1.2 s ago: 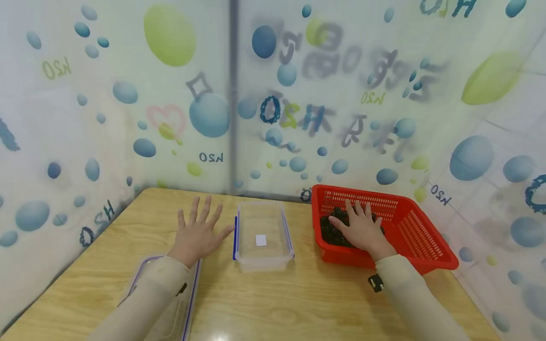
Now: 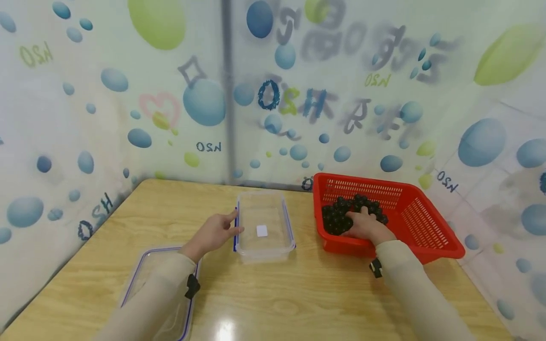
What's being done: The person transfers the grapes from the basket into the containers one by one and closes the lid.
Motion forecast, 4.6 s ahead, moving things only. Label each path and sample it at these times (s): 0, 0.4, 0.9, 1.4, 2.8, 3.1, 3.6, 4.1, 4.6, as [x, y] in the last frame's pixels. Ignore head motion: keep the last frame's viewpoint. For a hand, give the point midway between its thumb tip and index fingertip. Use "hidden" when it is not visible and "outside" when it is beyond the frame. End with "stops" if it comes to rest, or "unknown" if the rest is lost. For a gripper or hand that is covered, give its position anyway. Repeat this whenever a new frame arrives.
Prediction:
compact bunch of dark grapes: [339, 217] [338, 219] [344, 212] [310, 182] [255, 210] stops
right hand: [340, 226] [338, 227] [344, 214] [312, 187] [253, 205] [258, 206] [261, 210] stops

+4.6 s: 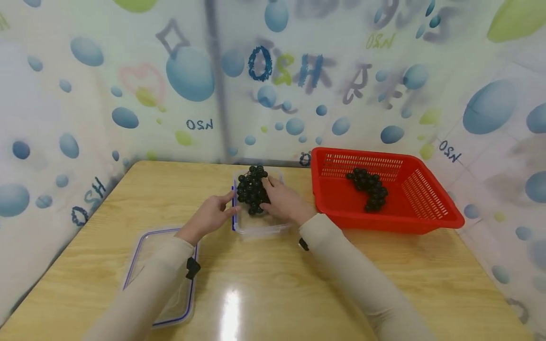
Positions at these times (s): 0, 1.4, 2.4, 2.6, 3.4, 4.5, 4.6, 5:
long curved bunch of dark grapes: [372, 187] [371, 188] [370, 188] [370, 181] [296, 159] [263, 199] [263, 199] [257, 203]
right hand: [259, 192] [359, 191] [361, 190] [362, 181] [297, 164] [261, 202] [260, 205] [259, 211]

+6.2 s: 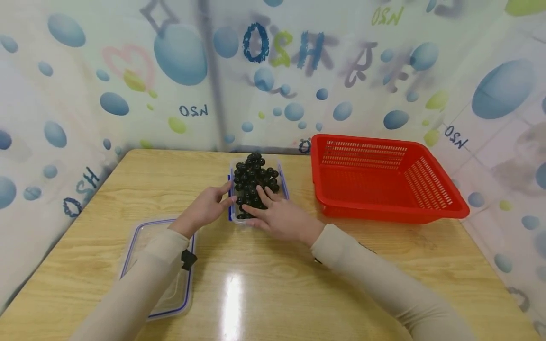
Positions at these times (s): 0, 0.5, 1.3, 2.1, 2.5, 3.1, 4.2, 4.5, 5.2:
clear plastic lid with blue trim: [159, 266] [159, 266] [159, 266] [158, 266] [173, 230] [260, 177] [258, 164] [257, 172] [257, 181]
left hand: [229, 188] [229, 189] [211, 188] [117, 265] [133, 225] [223, 174] [225, 156] [229, 165] [231, 175]
right hand: [241, 215] [240, 217] [235, 209] [192, 250] [208, 216] [283, 167] [279, 152] [276, 160] [276, 170]

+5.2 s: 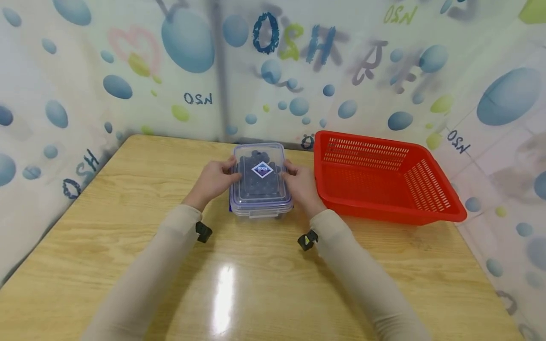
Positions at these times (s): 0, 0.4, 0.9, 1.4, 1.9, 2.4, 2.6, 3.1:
left hand: [234, 167] [234, 169] [236, 173] [231, 171] [234, 179] stops
right hand: [279, 165] [278, 167] [279, 169] [283, 172] stops

